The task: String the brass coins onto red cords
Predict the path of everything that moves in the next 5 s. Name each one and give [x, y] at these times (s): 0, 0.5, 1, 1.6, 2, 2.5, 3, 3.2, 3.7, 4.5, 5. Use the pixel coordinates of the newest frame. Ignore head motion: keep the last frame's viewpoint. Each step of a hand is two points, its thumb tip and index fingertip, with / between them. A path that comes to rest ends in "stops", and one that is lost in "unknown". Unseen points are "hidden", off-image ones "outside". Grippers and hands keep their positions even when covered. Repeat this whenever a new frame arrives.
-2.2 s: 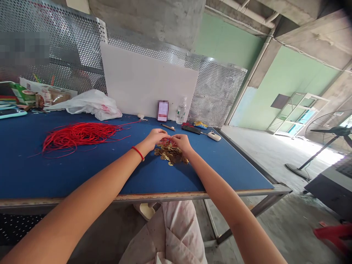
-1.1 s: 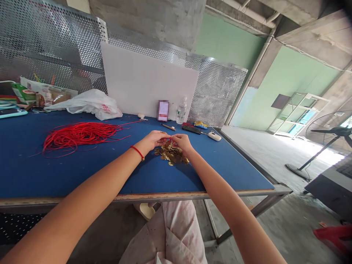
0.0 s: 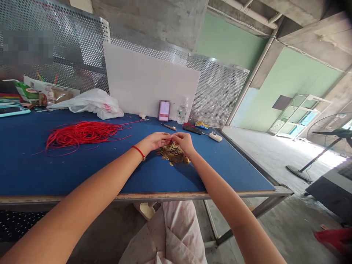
right hand: [172, 136]/[170, 138] [174, 135]/[173, 137] [168, 137]/[169, 139] [173, 138]/[171, 139] [172, 142]/[171, 143] [169, 143]/[170, 144] [171, 136]/[171, 137] stops

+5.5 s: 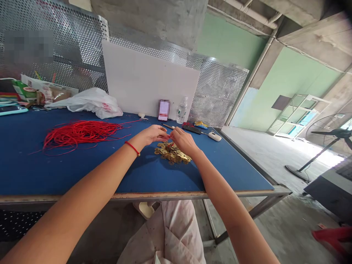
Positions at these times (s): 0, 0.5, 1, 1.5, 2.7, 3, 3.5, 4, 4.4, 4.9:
left hand: [171, 137]/[168, 131] [175, 133]/[168, 127] [174, 135]/[168, 127] [175, 135]/[168, 127] [170, 135]/[167, 129] [171, 134]/[167, 129] [174, 133]/[169, 131] stops
right hand: [171, 137]/[171, 138] [172, 133]/[173, 135] [171, 133]/[173, 136] [173, 133]/[173, 135] [174, 135]/[174, 136] [175, 134]/[174, 135] [175, 133]/[174, 134] [174, 130]/[175, 132] stops

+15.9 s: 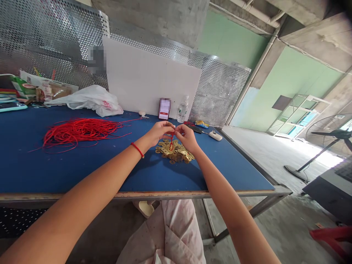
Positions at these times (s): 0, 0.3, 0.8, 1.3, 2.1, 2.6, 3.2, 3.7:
brass coin charm on red cord: [171, 143] [167, 141] [175, 138] [177, 136] [176, 134] [204, 135] [214, 144] [214, 144]
left hand: [176, 130]/[173, 127] [174, 128]/[171, 126] [169, 121]/[165, 117] [165, 120]/[160, 117] [156, 117]/[154, 117] [157, 117]/[159, 120] [173, 141]/[170, 134] [172, 127]/[173, 126]
right hand: [175, 133]/[176, 133] [174, 132]/[175, 131] [172, 130]/[170, 137] [172, 130]/[172, 137] [175, 133]/[176, 134] [208, 132]/[207, 129] [180, 138]/[184, 136] [179, 130]/[174, 131]

